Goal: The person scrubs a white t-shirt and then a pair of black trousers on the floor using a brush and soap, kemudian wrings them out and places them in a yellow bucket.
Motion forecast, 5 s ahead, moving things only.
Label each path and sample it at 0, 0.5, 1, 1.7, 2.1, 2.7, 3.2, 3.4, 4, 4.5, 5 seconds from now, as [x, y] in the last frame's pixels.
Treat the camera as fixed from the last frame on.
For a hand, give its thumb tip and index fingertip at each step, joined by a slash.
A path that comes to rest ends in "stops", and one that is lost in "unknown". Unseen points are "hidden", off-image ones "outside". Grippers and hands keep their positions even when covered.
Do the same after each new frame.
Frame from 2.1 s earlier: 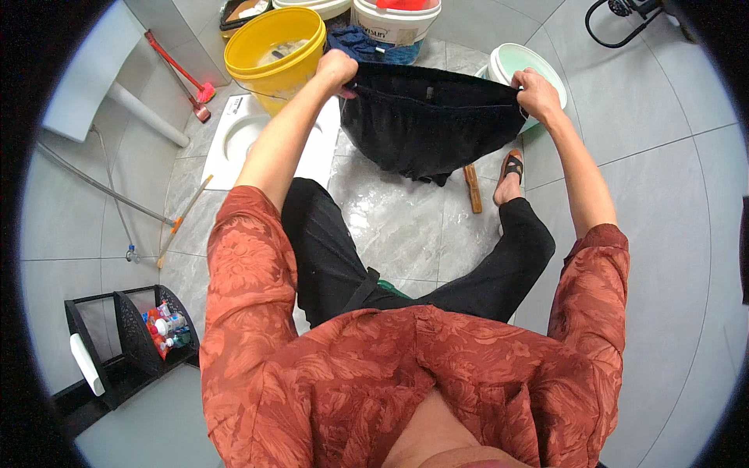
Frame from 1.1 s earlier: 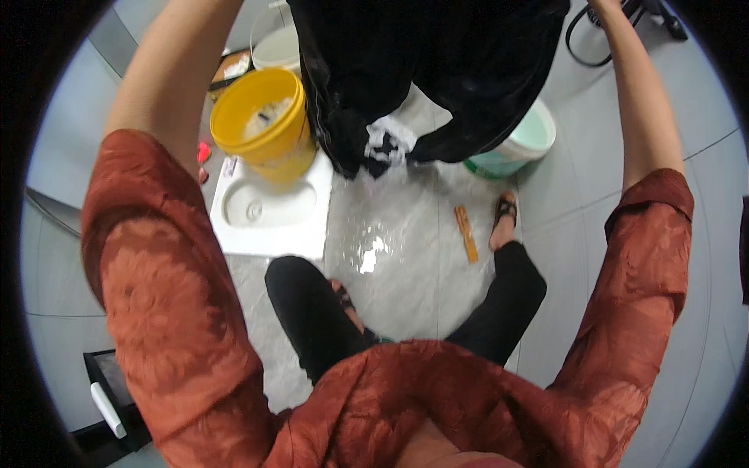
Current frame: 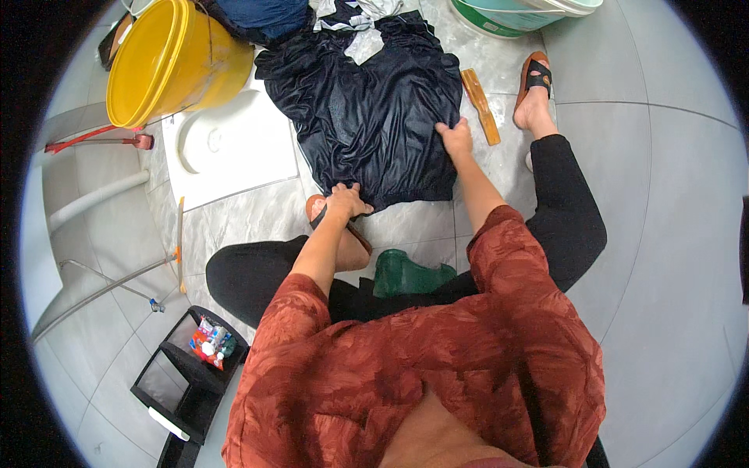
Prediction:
left hand: [373, 210]/[356, 185] [380, 215]/[356, 181] [377, 212]/[358, 179] [366, 207]/[363, 194] [377, 215]/[378, 204] [383, 231]/[382, 207] [385, 228]/[380, 206] [387, 227]/[381, 205] [384, 237]/[375, 211] stops
right hand: [441, 125]/[458, 121] [482, 132]/[488, 137] [527, 150]/[527, 148] [514, 140]/[519, 138] [417, 155]/[408, 145] [389, 170]/[369, 164] [415, 193]/[407, 169] [418, 174]/[414, 158] [516, 157]/[520, 153] [504, 151]/[505, 151] [449, 130]/[445, 109]

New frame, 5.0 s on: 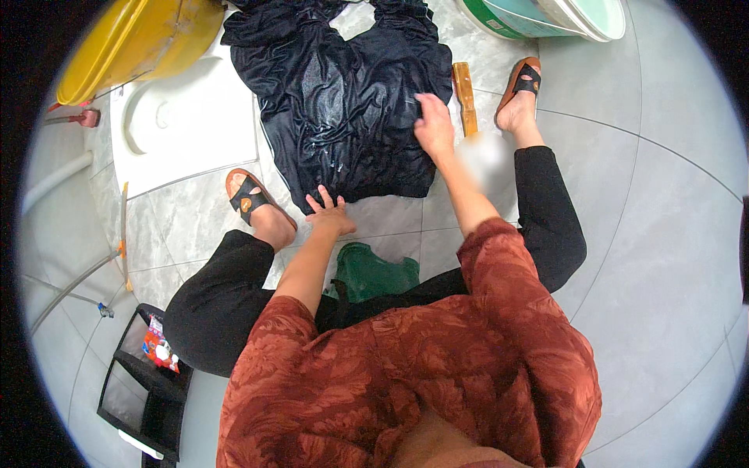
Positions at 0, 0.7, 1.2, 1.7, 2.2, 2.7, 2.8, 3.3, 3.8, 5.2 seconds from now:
black trousers: [351, 105] [351, 105] [361, 105] [355, 92] [349, 90] [347, 84] [344, 103] [346, 96] [351, 92] [352, 81]
wooden scrub brush: [465, 99] [465, 96] [353, 176] [360, 164] [335, 152] [321, 141] [320, 65] [372, 47] [410, 50] [437, 82]
left hand: [351, 228]/[340, 198] [347, 233]/[341, 198] [332, 229]/[333, 200] [335, 227]/[338, 197] [338, 230]/[342, 205] [339, 236]/[343, 212] [339, 235]/[343, 212] [338, 234]/[343, 213] [334, 225]/[337, 208] [316, 146]/[310, 139]
right hand: [426, 121]/[425, 100] [448, 86]/[455, 61] [343, 177]/[317, 176] [353, 165]/[335, 158] [324, 154]/[306, 161] [308, 150]/[292, 153] [307, 80]/[288, 77] [344, 58]/[335, 55] [378, 59]/[365, 46] [421, 77]/[416, 55]

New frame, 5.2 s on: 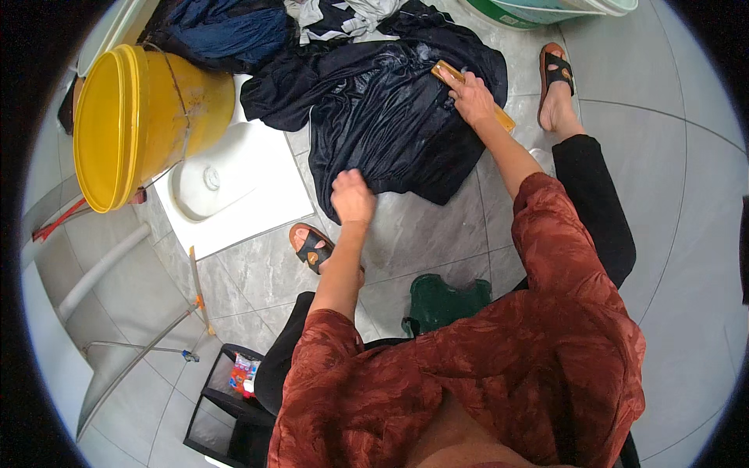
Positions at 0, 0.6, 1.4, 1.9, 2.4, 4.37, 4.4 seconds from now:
black trousers: [386, 117] [382, 122] [373, 122] [376, 117] [381, 107] [400, 103] [404, 113]
wooden scrub brush: [473, 96] [488, 87] [424, 193] [429, 186] [423, 191] [388, 134] [382, 160]
left hand: [369, 187]/[362, 182] [357, 194]/[361, 185] [393, 200]/[360, 172] [396, 204]/[357, 170] [396, 205]/[358, 169] [397, 225]/[394, 219] [398, 224]/[395, 219]
right hand: [455, 93]/[442, 72] [462, 91]/[441, 72] [413, 185]/[399, 169] [423, 175]/[413, 158] [413, 180]/[410, 165] [373, 128]/[366, 118] [367, 161]/[357, 155]

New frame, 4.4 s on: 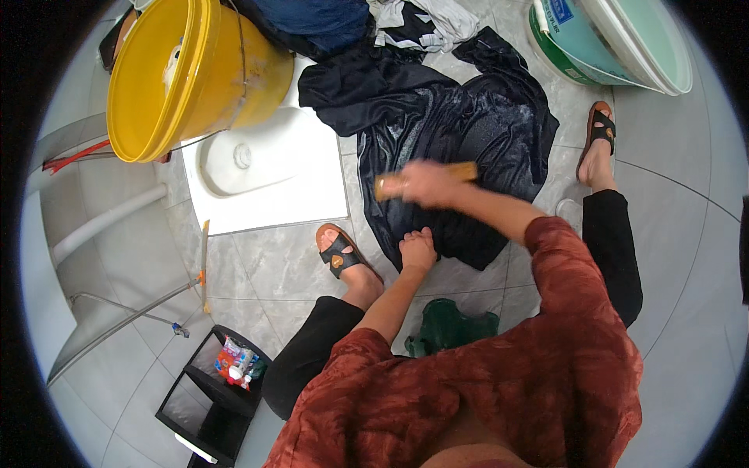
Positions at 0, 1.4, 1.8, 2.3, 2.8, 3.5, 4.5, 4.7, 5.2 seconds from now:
black trousers: [451, 138] [446, 142] [436, 137] [434, 136] [425, 134] [431, 138] [461, 246] [452, 360] [513, 79]
wooden scrub brush: [426, 180] [471, 229] [537, 136] [528, 131] [498, 103] [518, 214] [523, 226] stops
left hand: [424, 245]/[422, 240] [421, 239]/[426, 226] [401, 232]/[406, 221] [400, 233]/[405, 221] [407, 232]/[410, 220] [438, 184]/[436, 183] [447, 360]/[442, 350] [388, 419]/[404, 402] unknown
right hand: [412, 178]/[402, 170] [457, 230]/[449, 211] [513, 127]/[512, 109] [506, 134]/[510, 119] [484, 107]/[489, 88] [491, 213]/[501, 192] [498, 282]/[505, 264] [532, 367]/[536, 344] unknown

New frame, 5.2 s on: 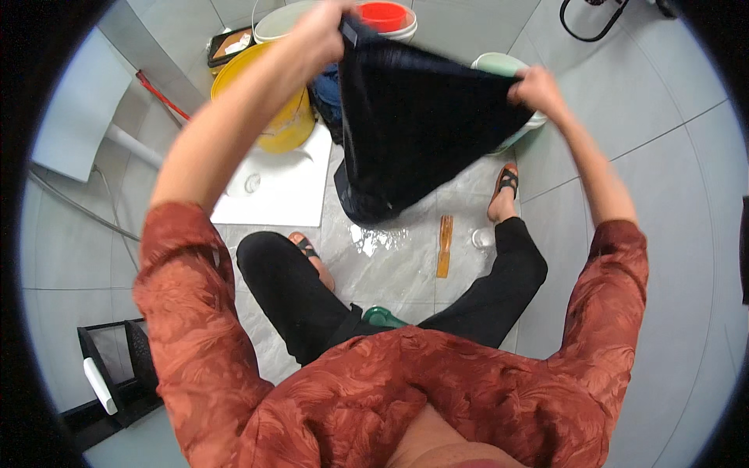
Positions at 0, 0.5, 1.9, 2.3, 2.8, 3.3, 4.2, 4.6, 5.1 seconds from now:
black trousers: [415, 117] [453, 41] [388, 189] stops
left hand: [353, 10]/[349, 11] outside [375, 250]/[382, 243] [367, 248]/[371, 245] [369, 257]/[376, 242] [373, 266]/[380, 245] [355, 266]/[352, 241] stops
right hand: [511, 95]/[516, 90] outside [478, 246]/[480, 247] [479, 247]/[484, 246] [442, 225]/[447, 226] [433, 185]/[433, 182] [344, 191]/[341, 190] [330, 222]/[328, 221] [388, 203]/[392, 184]

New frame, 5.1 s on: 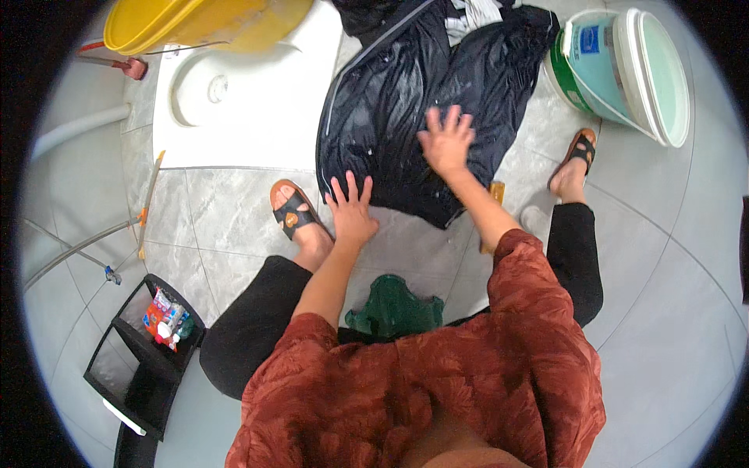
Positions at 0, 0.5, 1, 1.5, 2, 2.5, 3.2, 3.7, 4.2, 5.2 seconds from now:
black trousers: [415, 111] [415, 111] [415, 127] [409, 123] [418, 113] [427, 114] [417, 110] [412, 111] [429, 114] [422, 121]
wooden scrub brush: [493, 211] [502, 234] [505, 201] [529, 181] [547, 203] [505, 235] [538, 183] [517, 164] [479, 191] [465, 108]
left hand: [371, 220]/[369, 179] [372, 200]/[371, 171] [380, 232]/[400, 203] [382, 234]/[397, 204] [385, 221]/[399, 201] [393, 232]/[410, 204] [387, 236]/[405, 207] [391, 238]/[409, 209] [397, 228]/[411, 198] [397, 216]/[403, 187]
right hand: [423, 133]/[434, 108] [484, 195]/[507, 179] [452, 175]/[451, 162] [464, 149]/[469, 142] [480, 161]/[482, 144] [427, 210]/[419, 194] [450, 165]/[435, 147] [435, 155]/[412, 143] [412, 183]/[399, 166] [439, 109]/[424, 85]

